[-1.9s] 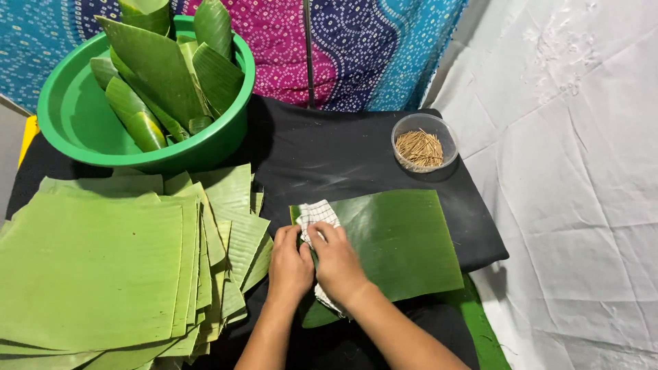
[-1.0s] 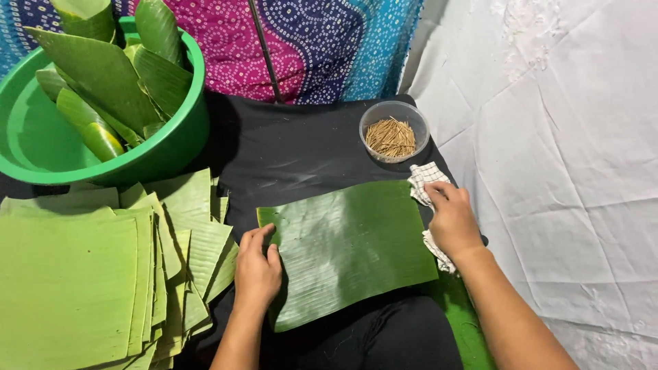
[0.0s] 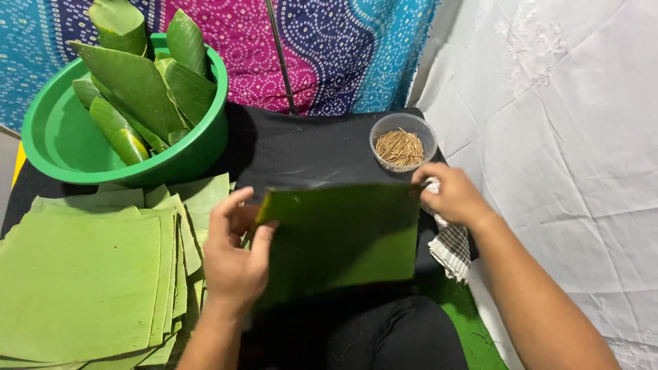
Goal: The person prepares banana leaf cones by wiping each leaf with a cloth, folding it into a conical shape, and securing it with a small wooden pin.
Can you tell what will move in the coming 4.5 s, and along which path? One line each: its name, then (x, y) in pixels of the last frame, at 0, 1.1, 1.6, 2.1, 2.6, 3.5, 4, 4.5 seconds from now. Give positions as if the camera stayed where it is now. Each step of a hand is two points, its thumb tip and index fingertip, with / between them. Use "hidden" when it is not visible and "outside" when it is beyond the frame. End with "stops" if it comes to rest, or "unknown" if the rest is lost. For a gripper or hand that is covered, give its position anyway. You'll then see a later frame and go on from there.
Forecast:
banana leaf sheet: (339, 238) (353, 258) (350, 254) (372, 246) (366, 247) (377, 250) (400, 273) (374, 247)
left hand: (270, 230)/(250, 194) (289, 237)/(274, 223) (283, 212)/(271, 207) (315, 251)/(317, 248) (357, 292)/(354, 283) (357, 278)/(356, 223) (362, 317)/(375, 252) (383, 307)/(367, 245)
right hand: (428, 196)/(416, 185) (444, 294)/(428, 279) (438, 283)/(428, 272) (404, 226)/(401, 219) (395, 209)/(386, 212) (399, 203)/(385, 210) (395, 242)/(392, 235) (384, 214)/(371, 181)

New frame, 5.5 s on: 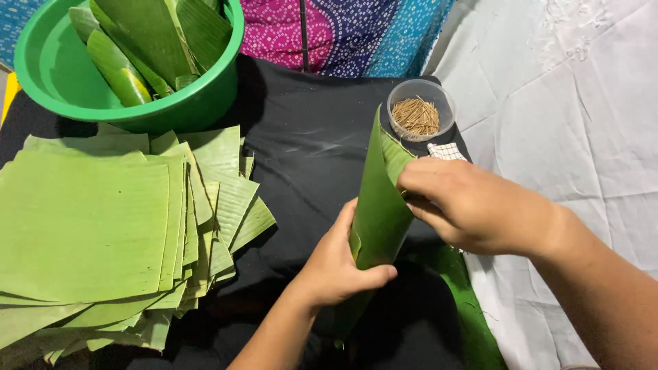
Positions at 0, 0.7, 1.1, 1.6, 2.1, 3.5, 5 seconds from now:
banana leaf sheet: (378, 221) (372, 226) (362, 228) (366, 221) (361, 236) (359, 225) (359, 226)
left hand: (386, 274)/(376, 199) (337, 220)/(361, 212) (315, 203)/(350, 192) (325, 207)/(357, 197) (378, 262)/(364, 207) (323, 219)/(338, 234) (314, 215)/(328, 223)
right hand: (411, 210)/(411, 205) (398, 203)/(401, 198) (376, 204)/(380, 198) (384, 201)/(387, 194) (386, 216)/(380, 208) (381, 227)/(400, 220) (384, 234)/(402, 228)

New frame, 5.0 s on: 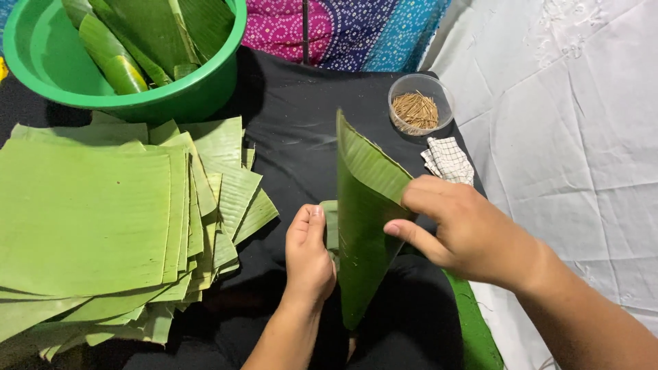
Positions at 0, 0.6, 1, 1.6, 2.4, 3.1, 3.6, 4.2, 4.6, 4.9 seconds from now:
banana leaf sheet: (365, 221) (359, 217) (368, 225) (367, 228) (378, 241) (380, 221) (376, 222) (392, 246) (412, 252) (427, 242)
left hand: (318, 210)/(331, 219) (306, 211)/(321, 221) (312, 222)/(337, 236) (393, 275)/(374, 206) (397, 303)/(373, 230) (398, 279)/(349, 213) (388, 283)/(353, 219) (368, 249)/(381, 240) (378, 187)/(381, 190) (331, 213)/(341, 207)
right hand: (392, 229)/(410, 223) (379, 229)/(399, 224) (384, 212)/(411, 213) (376, 210)/(410, 220) (395, 210)/(405, 228) (400, 189)/(409, 203) (408, 205)/(402, 206) (456, 244)/(449, 243) (427, 255)/(443, 259) (448, 240)/(443, 202)

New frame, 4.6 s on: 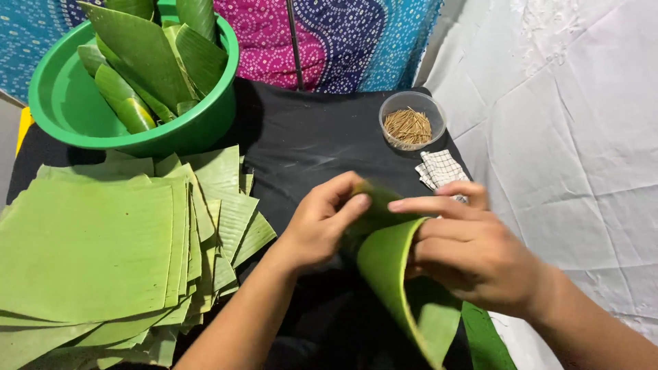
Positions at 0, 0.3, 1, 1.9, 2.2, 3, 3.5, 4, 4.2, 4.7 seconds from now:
banana leaf sheet: (396, 265) (412, 254) (350, 244) (327, 231) (334, 237) (349, 230) (339, 249) (351, 287) (364, 308) (369, 270)
left hand: (364, 203)/(367, 205) (322, 230)/(331, 224) (368, 281)/(350, 235) (342, 246)/(319, 223) (344, 260)/(346, 243) (365, 277)/(354, 240) (346, 302)/(376, 268) (349, 346)/(379, 312) outside/(395, 335) (374, 321)/(381, 280)
right hand: (407, 267)/(422, 271) (428, 252)/(421, 216) (386, 233)/(371, 220) (357, 314)/(367, 242) (357, 308)/(350, 305) (350, 329)/(349, 320) (345, 349)/(346, 346) (416, 264)/(405, 214) (403, 287)/(381, 271) (397, 250)/(401, 251)

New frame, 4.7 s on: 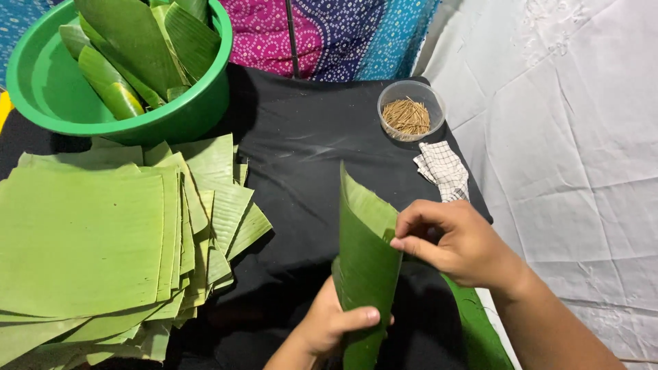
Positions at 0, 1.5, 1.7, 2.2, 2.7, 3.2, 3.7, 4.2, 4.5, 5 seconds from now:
banana leaf sheet: (367, 265) (366, 247) (367, 248) (352, 216) (348, 211) (351, 207) (360, 203) (359, 200) (336, 201) (367, 163)
left hand: (372, 317)/(378, 275) (372, 281)/(368, 233) (378, 287)/(370, 231) (368, 259)/(360, 223) (391, 279)/(377, 245) (393, 280)/(384, 253) (387, 277)/(385, 244) (386, 269)/(383, 239) (374, 254)/(368, 228) (383, 219)/(381, 196)
right hand: (396, 245)/(401, 246) (390, 241)/(404, 227) (389, 241)/(405, 229) (370, 308)/(370, 243) (359, 302)/(361, 287) (353, 312)/(351, 291) (354, 319)/(352, 311) (360, 304)/(361, 311) (359, 293)/(350, 270) (365, 248)/(356, 245)

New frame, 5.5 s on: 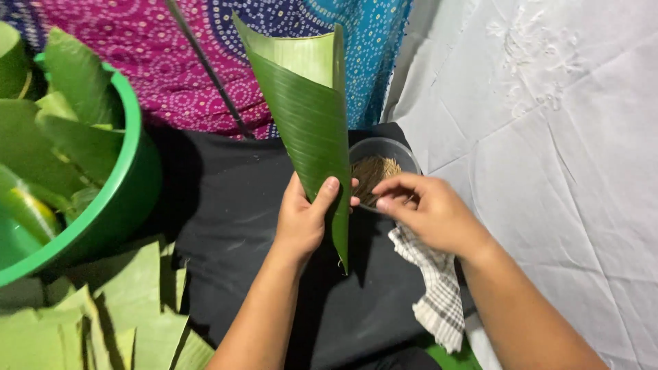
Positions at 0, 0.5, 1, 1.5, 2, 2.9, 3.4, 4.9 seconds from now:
banana leaf sheet: (308, 128) (312, 118) (317, 121) (318, 114) (317, 117) (356, 142) (342, 147) (375, 143)
small wooden pin: hidden hidden hidden hidden (389, 157) (383, 175) (379, 186) (365, 224)
left hand: (333, 178)/(330, 171) (333, 149)/(327, 145) (337, 156)/(330, 151) (338, 167)/(333, 150) (338, 171)/(331, 155) (344, 223)/(343, 191) (349, 227)/(340, 189) (353, 239)/(349, 201)
right hand: (383, 209)/(376, 195) (386, 184)/(389, 182) (380, 182)/(385, 183) (383, 164)/(383, 168) (398, 159)/(381, 153) (356, 184)/(347, 174) (381, 192)/(361, 181) (376, 230)/(373, 228)

